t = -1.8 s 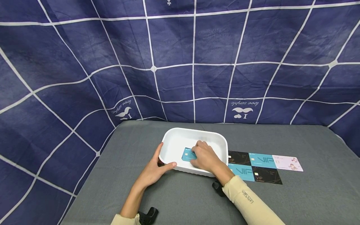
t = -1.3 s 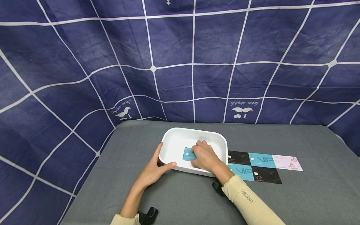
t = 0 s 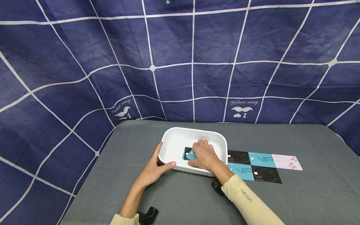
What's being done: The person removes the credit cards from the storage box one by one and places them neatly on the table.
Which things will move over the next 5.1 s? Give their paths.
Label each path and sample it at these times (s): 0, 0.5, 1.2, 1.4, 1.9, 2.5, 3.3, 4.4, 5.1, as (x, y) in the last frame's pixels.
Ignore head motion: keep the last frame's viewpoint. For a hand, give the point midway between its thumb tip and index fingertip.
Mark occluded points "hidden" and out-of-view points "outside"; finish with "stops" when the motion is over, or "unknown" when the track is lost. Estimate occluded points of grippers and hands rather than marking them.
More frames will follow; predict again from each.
teal VIP card: (197, 156) (199, 153) (197, 154) (197, 154) (194, 154) (193, 153) (195, 154) (233, 163) (270, 174)
right hand: (190, 161) (192, 160) (190, 157) (189, 156) (186, 154) (185, 154) (186, 155) (224, 165) (261, 177)

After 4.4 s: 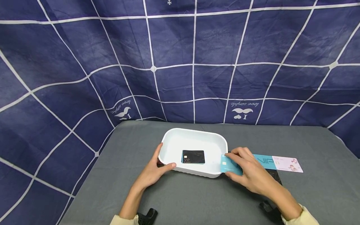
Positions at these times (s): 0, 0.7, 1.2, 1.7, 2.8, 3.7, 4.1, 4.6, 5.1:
teal VIP card: (233, 164) (271, 176) (294, 178) stops
right hand: (225, 166) (261, 179) (283, 182) (287, 183) (291, 181) (293, 179) (290, 176) (254, 162) (219, 161)

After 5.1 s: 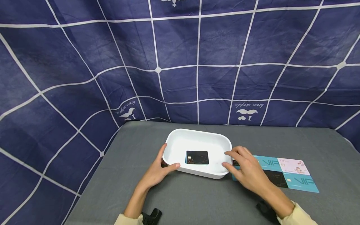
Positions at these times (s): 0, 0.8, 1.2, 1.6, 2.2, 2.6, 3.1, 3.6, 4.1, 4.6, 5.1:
black VIP card: (197, 157) (197, 157) (197, 157) (197, 158) (197, 158) (197, 157) (196, 155) (194, 154) (194, 154) (203, 151) (222, 168)
right hand: (223, 161) (196, 154) (193, 158) (194, 162) (195, 163) (194, 162) (193, 160) (190, 157) (190, 158) (199, 155) (219, 172)

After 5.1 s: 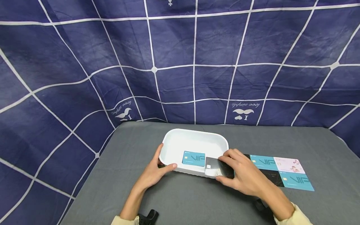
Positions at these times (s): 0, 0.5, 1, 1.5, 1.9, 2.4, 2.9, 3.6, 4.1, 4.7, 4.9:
black VIP card: (219, 167) (232, 186) (243, 192) (244, 192) (245, 191) (245, 190) (245, 190) (245, 189) hidden hidden hidden
right hand: (216, 172) (227, 191) (239, 197) (241, 200) (241, 196) (240, 193) (240, 189) (213, 159) (192, 151) (187, 159) (188, 162)

